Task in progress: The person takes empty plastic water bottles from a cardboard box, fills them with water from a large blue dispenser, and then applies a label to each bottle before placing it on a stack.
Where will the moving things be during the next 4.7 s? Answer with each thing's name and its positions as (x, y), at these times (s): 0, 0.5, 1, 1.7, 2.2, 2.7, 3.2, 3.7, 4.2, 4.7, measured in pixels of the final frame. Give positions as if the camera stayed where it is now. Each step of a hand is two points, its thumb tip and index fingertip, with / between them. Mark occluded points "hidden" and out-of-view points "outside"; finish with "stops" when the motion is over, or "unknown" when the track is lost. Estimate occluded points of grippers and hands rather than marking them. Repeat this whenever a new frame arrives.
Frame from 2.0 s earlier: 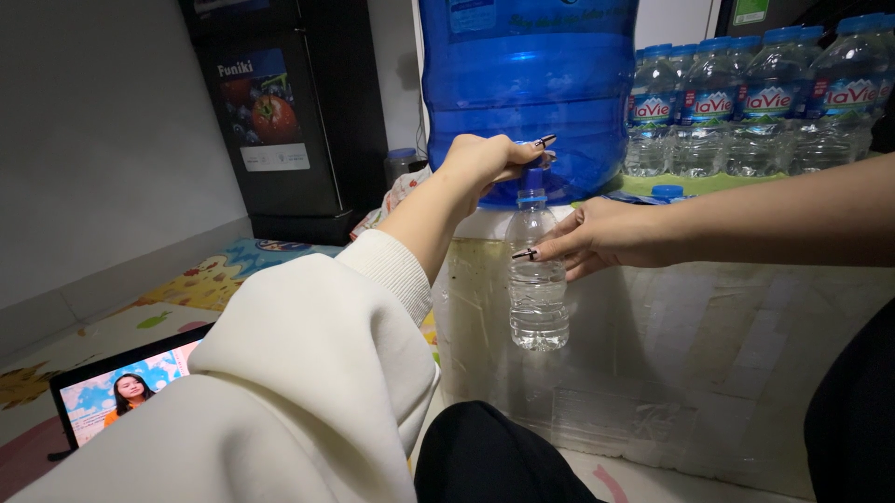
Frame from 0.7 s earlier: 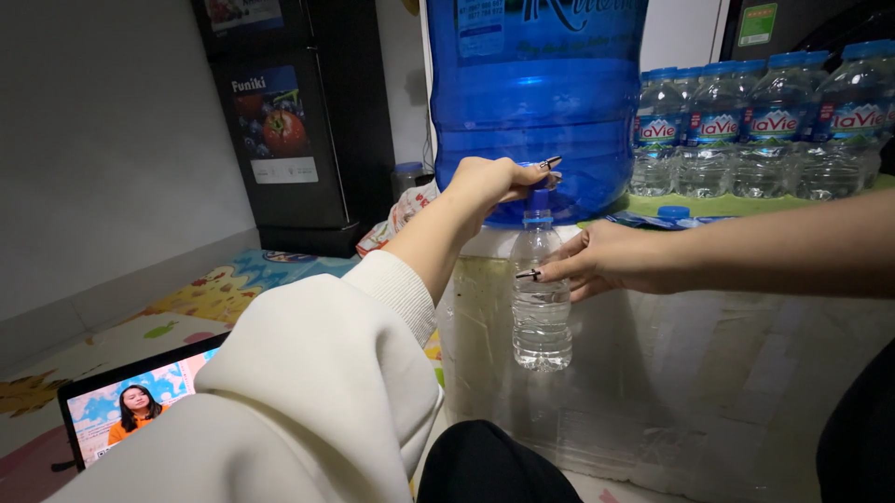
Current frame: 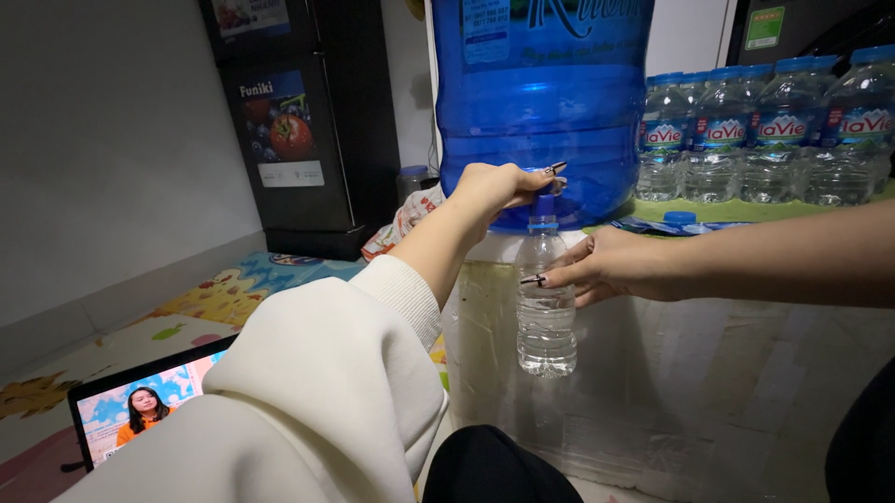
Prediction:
right hand: (534, 288)/(544, 283) (533, 286)/(544, 282) (533, 285)/(544, 282) (532, 287)/(544, 283) (532, 286)/(545, 282) (531, 286)/(547, 279) (535, 282)/(555, 267) (527, 284)/(562, 260) stops

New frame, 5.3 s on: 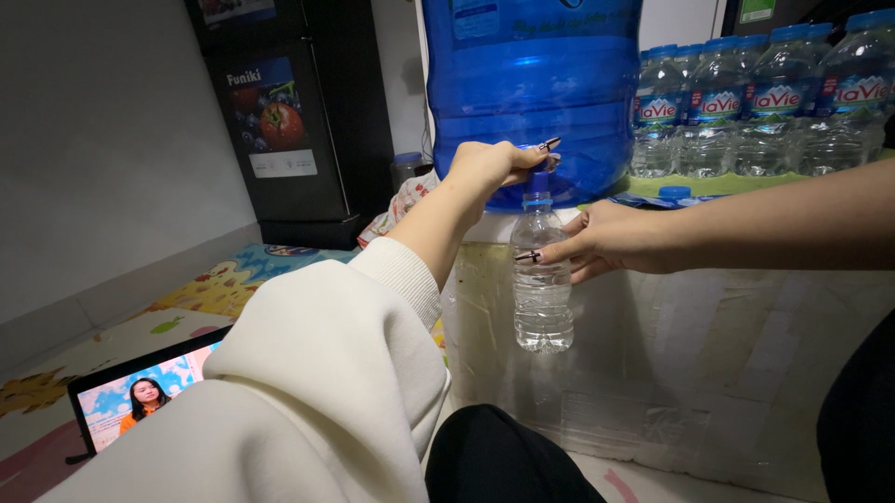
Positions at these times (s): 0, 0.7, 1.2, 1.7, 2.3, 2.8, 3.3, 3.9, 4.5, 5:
clear plastic bottle: (543, 277) (540, 278) (541, 278) (539, 278) (540, 277) (541, 277) (541, 278) (540, 281) (585, 300) (776, 312)
blue bottle cap: (674, 193) (674, 193) (674, 193) (674, 193) (674, 193) (674, 193) (674, 193) (674, 193) (674, 193) (698, 187)
left hand: (547, 149)/(524, 158) (543, 149)/(518, 158) (544, 149)/(522, 158) (544, 148)/(521, 158) (545, 150)/(520, 158) (547, 148)/(521, 156) (549, 149)/(521, 158) (554, 149)/(528, 156) (596, 67)/(600, 84) (645, 195)/(628, 187)
right hand: (520, 266)/(560, 239) (528, 268)/(545, 258) (523, 265)/(554, 249) (529, 266)/(541, 261) (527, 263)/(538, 258) (532, 263)/(541, 256) (534, 264)/(543, 257) (530, 268)/(538, 260) (600, 291)/(581, 281) (775, 305)/(774, 281)

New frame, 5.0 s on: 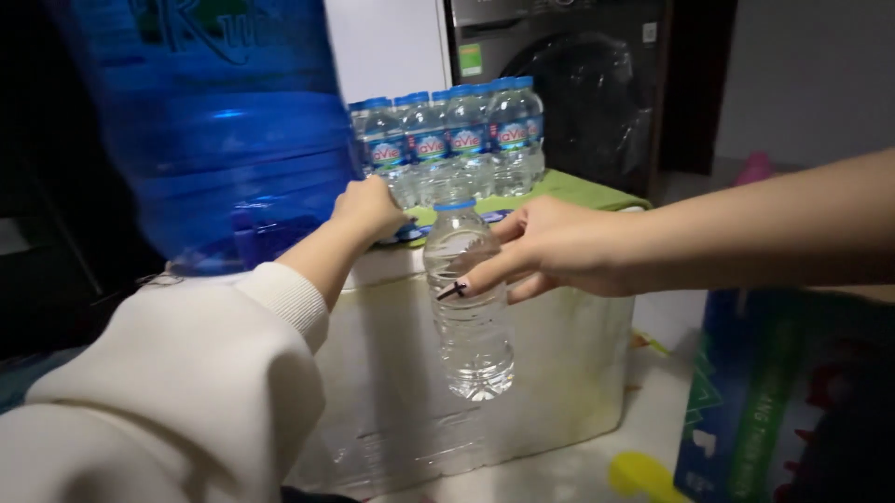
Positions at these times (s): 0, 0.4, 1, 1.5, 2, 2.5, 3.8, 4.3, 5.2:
clear plastic bottle: (468, 303) (490, 285) (458, 287) (429, 300) (444, 290) (436, 287) (521, 272) (481, 272) (477, 276)
blue bottle cap: (416, 210) (427, 205) (445, 195) (418, 205) (433, 194) (421, 190) (515, 186) (476, 187) (463, 193)
blue LaVie label strip: hidden hidden hidden hidden hidden hidden (453, 223) (439, 215) (376, 215)
left hand: (404, 217)/(391, 211) (409, 203)/(398, 194) (445, 183)/(444, 174) (420, 197)/(427, 181) (443, 188)/(435, 185) (436, 182)/(422, 186) (429, 235)/(432, 225) (425, 220)/(427, 215) (387, 188)/(387, 186)
right hand: (460, 301)/(468, 279) (484, 280)/(498, 263) (447, 281)/(454, 263) (423, 289)/(429, 273) (425, 280)/(444, 256) (428, 277)/(437, 254) (518, 267)/(515, 240) (481, 274)/(469, 246) (475, 264)/(470, 246)

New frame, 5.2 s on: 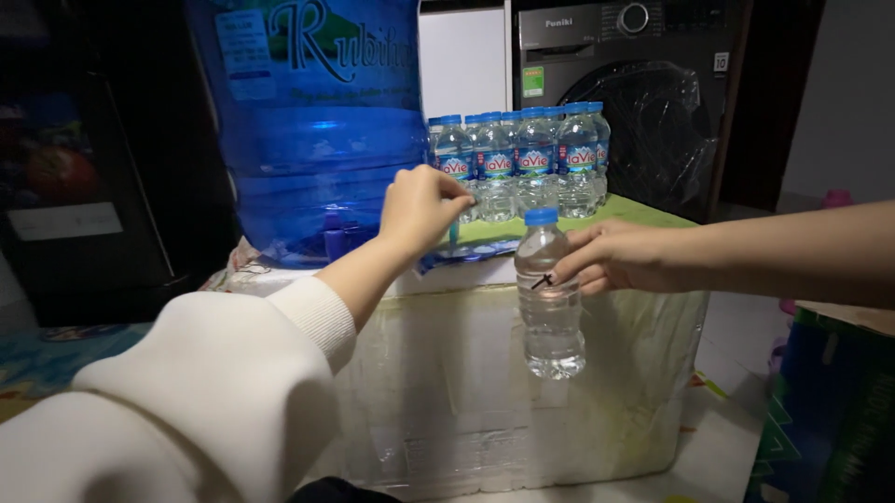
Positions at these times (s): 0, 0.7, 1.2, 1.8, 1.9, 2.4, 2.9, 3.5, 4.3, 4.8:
clear plastic bottle: (550, 296) (546, 289) (545, 280) (548, 258) (545, 254) (526, 234) (565, 279) (440, 214) (490, 245) (490, 248)
blue bottle cap: (541, 215) (539, 209) (547, 201) (560, 177) (558, 171) (544, 142) (593, 180) (426, 123) (493, 155) (497, 158)
blue LaVie label strip: (453, 228) (403, 127) (432, 203) (470, 218) (489, 212) (524, 235) (590, 259) (588, 210) (598, 245) (608, 247)
left hand: (467, 204)/(467, 202) (394, 159)/(386, 157) (427, 177)/(422, 179) (461, 188)/(480, 170) (482, 174)/(477, 153) (546, 239)/(535, 195) (569, 289)/(578, 221) (449, 190)/(439, 161) (461, 134)/(481, 180) (516, 206)/(494, 187)
right hand: (550, 284)/(543, 266) (544, 274)/(564, 247) (546, 267)/(561, 241) (544, 244)/(574, 224) (545, 239)/(574, 220) (532, 207)/(552, 180) (524, 195)/(525, 213) (561, 163)/(556, 170) (535, 232)/(531, 247) (539, 236)/(533, 252)

